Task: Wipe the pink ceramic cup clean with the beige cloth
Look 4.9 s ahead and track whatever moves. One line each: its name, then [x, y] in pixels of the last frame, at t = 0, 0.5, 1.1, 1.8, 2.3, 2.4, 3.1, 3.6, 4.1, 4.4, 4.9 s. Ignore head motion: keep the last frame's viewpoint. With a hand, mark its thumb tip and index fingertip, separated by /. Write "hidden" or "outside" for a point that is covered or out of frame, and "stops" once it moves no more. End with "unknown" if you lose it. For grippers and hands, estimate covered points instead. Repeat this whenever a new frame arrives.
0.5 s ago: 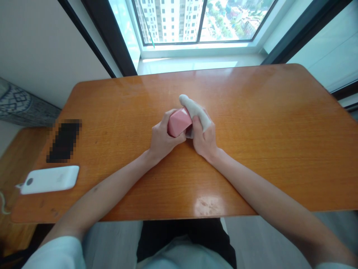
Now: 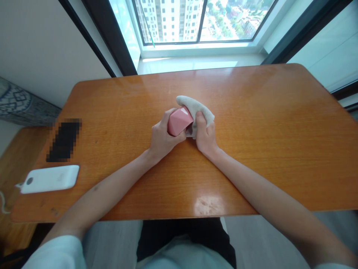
pink ceramic cup: [180, 121] [178, 123] [181, 121] [176, 124] [179, 121] [180, 121] [185, 119] [176, 132] [180, 123] [179, 124] [177, 124]
beige cloth: [196, 111] [192, 113] [197, 112] [187, 116] [193, 113] [185, 117] [201, 109] [184, 116] [193, 112] [191, 112] [188, 113]
left hand: [185, 129]/[179, 111] [185, 129]/[178, 113] [185, 129]/[179, 112] [186, 129]/[177, 118] [185, 129]/[177, 114] [186, 130]/[177, 126] [190, 132]/[181, 112] [190, 135]/[179, 126] [192, 132]/[180, 116] [190, 131]/[179, 116] [189, 131]/[179, 117]
right hand: [199, 114]/[184, 105] [194, 119]/[184, 102] [200, 112]/[187, 104] [183, 130]/[178, 107] [192, 121]/[183, 104] [176, 137]/[168, 116] [202, 114]/[194, 98] [180, 136]/[169, 118] [193, 121]/[182, 107] [193, 120]/[183, 107] [187, 127]/[177, 110]

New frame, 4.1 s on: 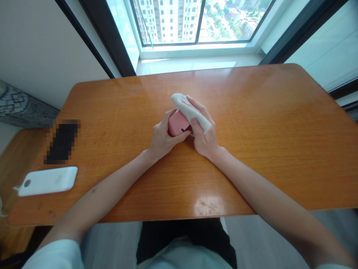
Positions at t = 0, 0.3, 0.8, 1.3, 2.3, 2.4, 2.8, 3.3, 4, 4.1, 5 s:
beige cloth: [191, 112] [190, 112] [186, 114] [198, 110] [198, 109] [196, 109] [194, 110] [192, 110] [186, 116] [184, 117] [191, 112]
right hand: [191, 121]/[180, 107] [192, 120]/[181, 107] [185, 127]/[176, 110] [202, 106]/[187, 110] [201, 111]/[187, 102] [196, 116]/[187, 100] unknown

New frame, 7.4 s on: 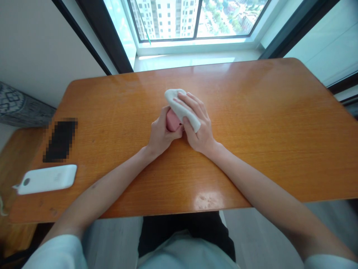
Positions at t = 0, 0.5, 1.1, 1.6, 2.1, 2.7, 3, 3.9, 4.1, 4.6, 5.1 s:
pink ceramic cup: [173, 120] [176, 119] [180, 116] [178, 116] [177, 120] [179, 116] [172, 125] [180, 115] [177, 117] [170, 122] [170, 124]
beige cloth: [183, 108] [187, 107] [196, 105] [194, 104] [188, 107] [195, 105] [183, 111] [197, 104] [180, 111] stops
left hand: [183, 126]/[175, 111] [183, 126]/[175, 111] [185, 127]/[175, 108] [183, 125]/[174, 108] [190, 130]/[178, 109] [186, 125]/[175, 110] [184, 126]/[176, 120] [187, 124]/[177, 107] [182, 126]/[175, 120] [186, 125]/[175, 115] [184, 125]/[173, 117]
right hand: [183, 120]/[173, 101] [187, 117]/[177, 99] [200, 104]/[186, 95] [196, 105]/[185, 98] [184, 122]/[178, 101] [198, 104]/[186, 106] [177, 131]/[167, 110] [199, 106]/[186, 95] [176, 132]/[164, 114] [182, 127]/[170, 108] [181, 128]/[168, 110]

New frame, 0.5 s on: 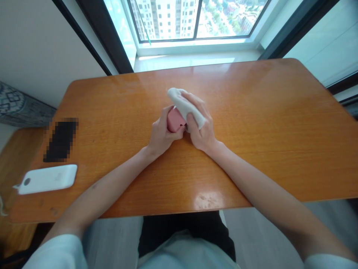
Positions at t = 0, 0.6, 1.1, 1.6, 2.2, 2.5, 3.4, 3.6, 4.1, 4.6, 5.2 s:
pink ceramic cup: [176, 120] [180, 116] [178, 116] [177, 120] [179, 116] [172, 125] [180, 115] [177, 117] [170, 123] [170, 124] [179, 115]
beige cloth: [187, 107] [196, 105] [194, 104] [188, 108] [195, 106] [183, 111] [197, 104] [180, 111] [183, 109] [181, 109] hidden
left hand: [183, 126]/[176, 112] [185, 127]/[175, 108] [184, 125]/[174, 108] [190, 131]/[179, 110] [187, 125]/[175, 110] [184, 126]/[176, 120] [188, 124]/[177, 107] [183, 126]/[175, 120] [186, 125]/[175, 115] [184, 125]/[174, 118] [187, 124]/[176, 110]
right hand: [188, 118]/[178, 99] [200, 104]/[187, 95] [197, 105]/[185, 98] [184, 122]/[178, 102] [199, 104]/[186, 106] [178, 131]/[167, 110] [199, 106]/[187, 95] [177, 132]/[164, 114] [182, 127]/[170, 109] [181, 128]/[169, 111] unknown

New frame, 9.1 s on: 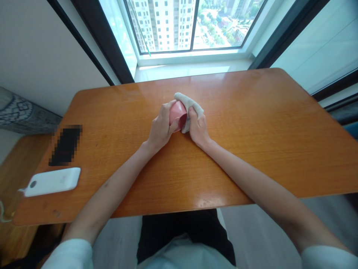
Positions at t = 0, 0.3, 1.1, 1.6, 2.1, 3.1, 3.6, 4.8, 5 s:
pink ceramic cup: [178, 114] [172, 112] [178, 114] [172, 117] [170, 117] [167, 120] hidden [174, 115] [165, 121]
beige cloth: hidden [180, 103] [192, 107] [183, 108] [180, 109] [178, 112] [178, 113] [189, 109] [174, 113]
left hand: [180, 120]/[175, 103] [179, 114]/[173, 101] [181, 120]/[175, 103] [177, 120]/[171, 106] [177, 119]/[172, 105] [176, 123]/[172, 111] [174, 122]/[171, 113] [177, 121]/[171, 106] [175, 123]/[171, 112]

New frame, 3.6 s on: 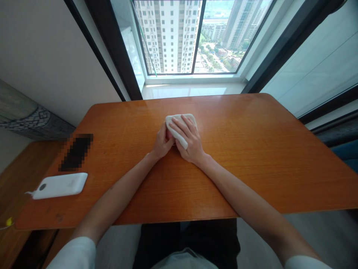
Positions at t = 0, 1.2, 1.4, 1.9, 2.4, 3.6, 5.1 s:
pink ceramic cup: hidden [177, 129] [169, 134] [177, 130] [173, 135] [178, 129] hidden
beige cloth: [181, 128] [190, 125] [178, 127] [190, 124] [179, 127] [193, 123] [183, 127]
left hand: [177, 135]/[174, 128] [180, 134]/[175, 122] [178, 135]/[174, 126] [181, 135]/[176, 120] [184, 138]/[178, 130] [184, 137]/[178, 123] [178, 134]/[175, 128]
right hand: [176, 138]/[170, 123] [191, 123]/[181, 119] [178, 135]/[171, 123] [193, 122]/[183, 119] [179, 135]/[173, 122] [196, 121]/[187, 122] [172, 140]/[166, 124]

